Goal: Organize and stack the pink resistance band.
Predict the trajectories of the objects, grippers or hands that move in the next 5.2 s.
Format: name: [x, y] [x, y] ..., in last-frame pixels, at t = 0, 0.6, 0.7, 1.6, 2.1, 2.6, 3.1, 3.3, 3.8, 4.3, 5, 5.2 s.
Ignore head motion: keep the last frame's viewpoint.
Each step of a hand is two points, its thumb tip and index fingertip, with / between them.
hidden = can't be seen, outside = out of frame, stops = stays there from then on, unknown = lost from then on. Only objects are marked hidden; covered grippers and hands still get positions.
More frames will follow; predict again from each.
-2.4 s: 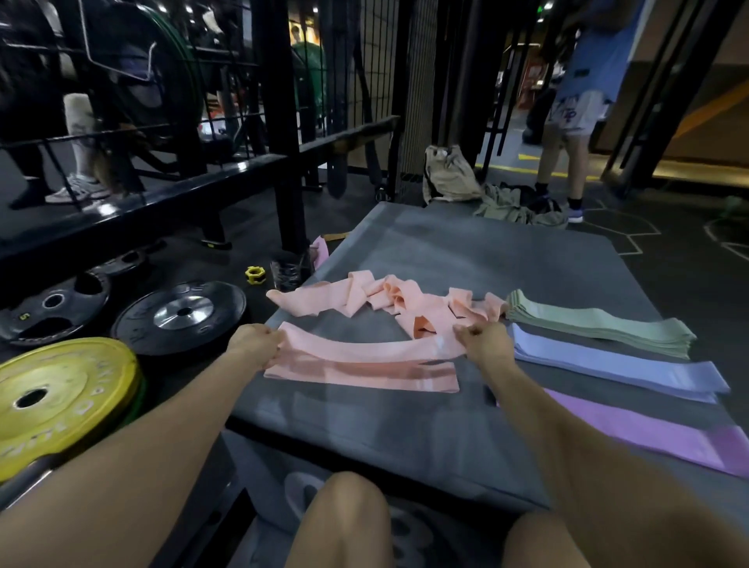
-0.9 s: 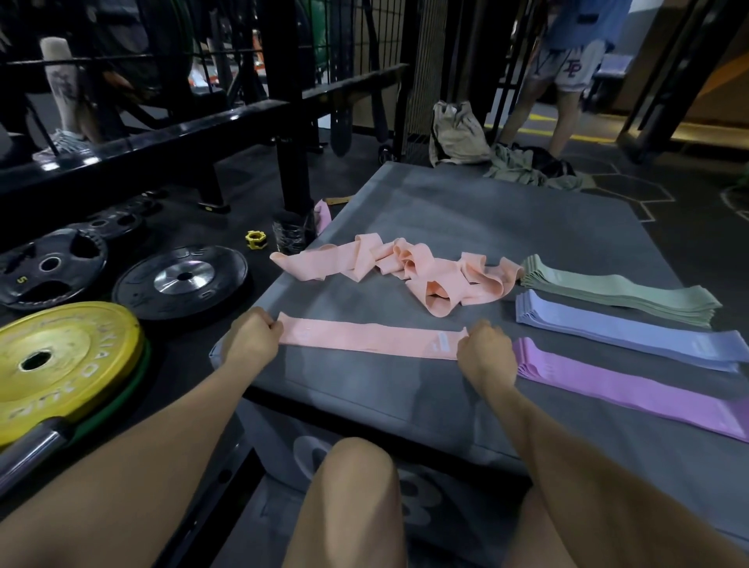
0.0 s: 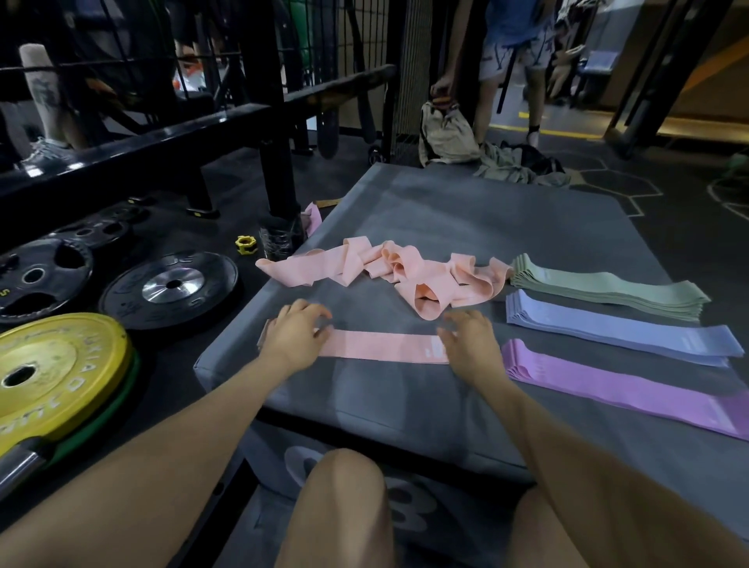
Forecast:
pink resistance band: [428, 292] [430, 289] [430, 282] [399, 228] [377, 233] [378, 220] [419, 227] [424, 242] [395, 233] [405, 262] [392, 254] [363, 259]
left hand: [326, 323]/[328, 311] [404, 283]/[404, 271] [412, 275]/[408, 258] [356, 153]/[357, 154] [362, 160]/[364, 148] [332, 158]/[334, 144] [373, 167]/[376, 152] [398, 153]/[410, 159] [375, 179]/[378, 171] [401, 164]/[400, 177] [350, 192]/[356, 201] [290, 205]/[299, 208]
right hand: [444, 326]/[445, 314] [450, 280]/[445, 281] [449, 263]/[439, 265] [397, 171]/[400, 179] [387, 167]/[394, 167] [397, 229]/[404, 232] [437, 153]/[421, 140] [443, 152]/[429, 144] [448, 174]/[443, 171] [408, 190]/[393, 180] [364, 213]/[374, 218] [374, 286]/[384, 277]

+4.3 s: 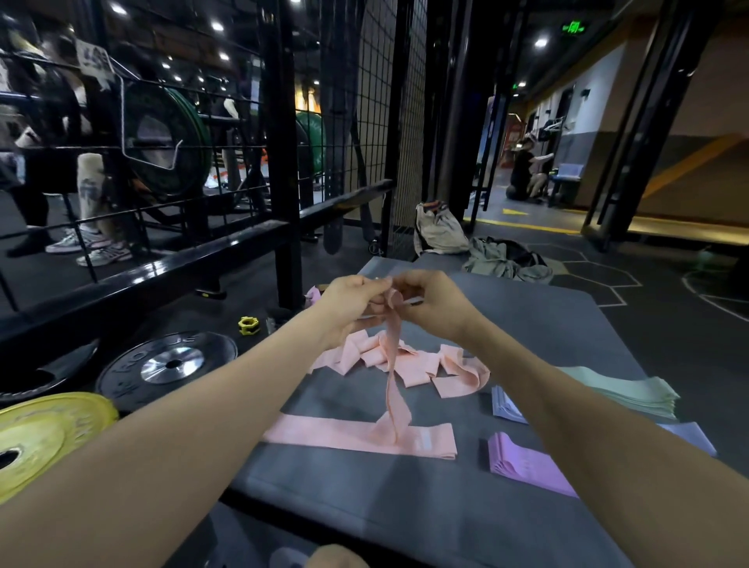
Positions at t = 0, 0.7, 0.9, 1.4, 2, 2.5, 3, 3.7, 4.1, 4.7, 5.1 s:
pink resistance band: [393, 363] [386, 355] [363, 354] [356, 403] [360, 430] [344, 430] [338, 430] [367, 442] stops
left hand: [392, 281]/[390, 291] [350, 300]/[354, 309] [299, 308]/[307, 312] [256, 382]/[261, 380] [265, 413]/[263, 405] [272, 455]/[281, 397] [269, 448]/[283, 406] [399, 454]/[400, 415] [406, 444]/[402, 411] [430, 388]/[429, 380] [428, 380]/[433, 389]
right hand: [396, 301]/[385, 293] [361, 319]/[369, 324] [367, 381]/[377, 372] [442, 413]/[432, 412] [447, 429]/[450, 418] [326, 448]/[332, 401] [321, 445]/[327, 410] [427, 464]/[430, 423] [429, 434]/[435, 408] [469, 395]/[455, 378] [461, 384]/[456, 386]

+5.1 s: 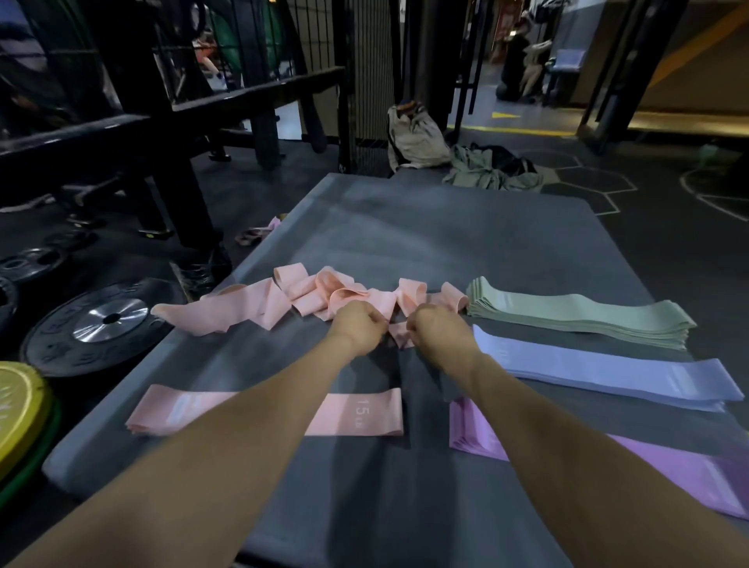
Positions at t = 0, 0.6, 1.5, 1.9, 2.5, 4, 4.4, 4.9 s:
pink resistance band: [410, 312] [382, 310] [289, 274] [255, 319] [275, 410] [271, 412] [281, 415] [281, 415]
left hand: [380, 326]/[386, 337] [361, 291]/[353, 293] [172, 224]/[188, 219] [112, 288]/[132, 279] [153, 387]/[157, 382] [160, 378]/[146, 363] [270, 432]/[276, 370] [270, 395]/[277, 358]
right hand: [422, 328]/[416, 330] [391, 298]/[388, 297] [393, 314]/[394, 324] [379, 332]/[384, 348] [397, 391]/[405, 388] [403, 385]/[413, 375] [313, 442]/[329, 375] [323, 391]/[338, 353]

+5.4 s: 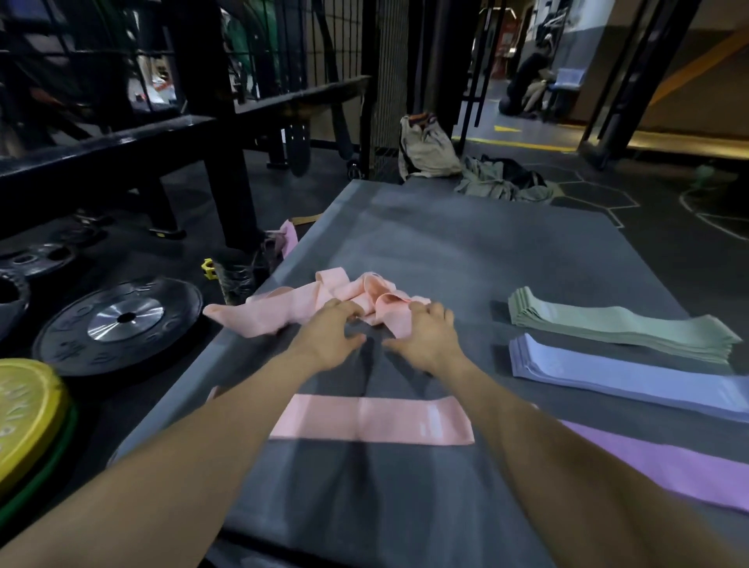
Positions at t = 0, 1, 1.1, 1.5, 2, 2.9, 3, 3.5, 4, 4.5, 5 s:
pink resistance band: [398, 314] [446, 285] [447, 298] [445, 298] [467, 329] [365, 335] [379, 342] [383, 334] [374, 289] [440, 363] [425, 315]
left hand: [363, 334]/[363, 310] [399, 192]/[429, 235] [403, 185]/[428, 234] [414, 224]/[427, 216] [466, 305]/[467, 278] [390, 152]/[398, 184] [397, 155]/[402, 186] [390, 132]/[406, 144] [382, 115]/[391, 158] [406, 138]/[422, 143] [414, 105]/[397, 165]
right hand: [385, 340]/[413, 306] [438, 195]/[419, 190] [433, 181]/[417, 192] [428, 161]/[408, 173] [497, 143]/[482, 178] [467, 187]/[489, 179] [459, 152]/[476, 152] [438, 168]/[465, 132] [423, 158]/[428, 149] [435, 148]/[470, 142] [426, 130]/[438, 135]

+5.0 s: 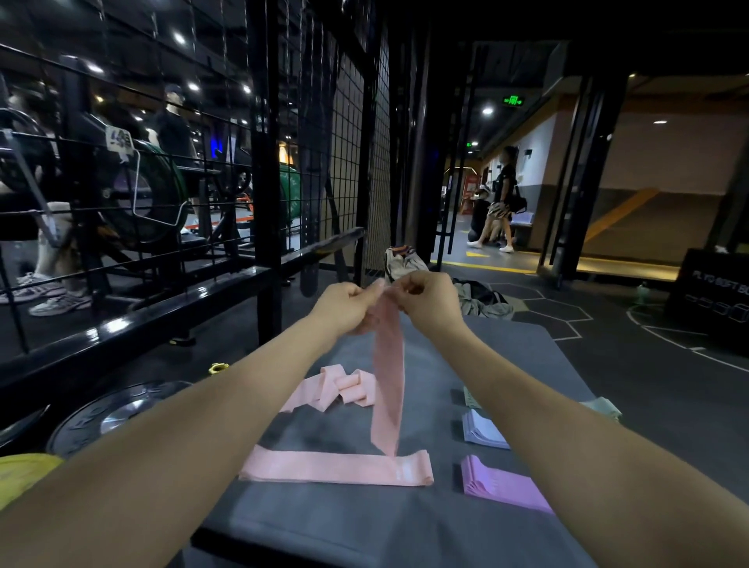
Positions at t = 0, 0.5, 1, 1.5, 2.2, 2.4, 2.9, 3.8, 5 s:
pink resistance band: [389, 371] [366, 365] [355, 372] [332, 420] [339, 464] stops
left hand: [382, 280]/[375, 302] [368, 300]/[376, 294] [289, 318]/[299, 308] [247, 383]/[252, 375] [256, 445]/[252, 439] [256, 447]/[251, 440] [253, 451]/[248, 444] [328, 484]/[336, 447] [340, 390]/[337, 374]
right hand: [387, 290]/[390, 294] [382, 300]/[375, 299] [380, 408]/[381, 404] [422, 442]/[421, 436] [428, 449]/[433, 454] [427, 451]/[431, 455] [429, 458]/[429, 454] [366, 483]/[369, 447] [389, 365]/[384, 367]

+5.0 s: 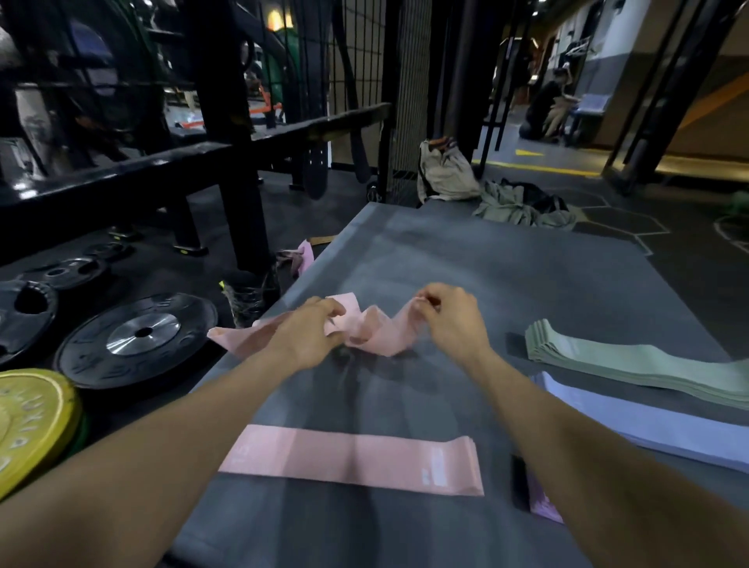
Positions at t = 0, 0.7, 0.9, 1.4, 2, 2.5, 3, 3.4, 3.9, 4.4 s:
pink resistance band: [387, 329] [407, 339] [405, 323] [630, 505] hidden hidden hidden hidden hidden outside
left hand: [346, 335]/[343, 310] [393, 218]/[386, 225] [392, 196]/[393, 208] [352, 190]/[358, 209] [495, 206]/[466, 214] [404, 161]/[424, 165] [390, 171]/[419, 176] [386, 289]/[371, 221] [341, 264]/[335, 311] [298, 324]/[254, 372]
right hand: [420, 302]/[412, 305] [464, 145]/[466, 171] [486, 146]/[497, 179] [493, 215]/[552, 227] [474, 141]/[528, 150] [505, 133]/[511, 155] [456, 217]/[461, 182] [440, 237]/[432, 240] [508, 232]/[535, 264] [530, 325]/[610, 358]

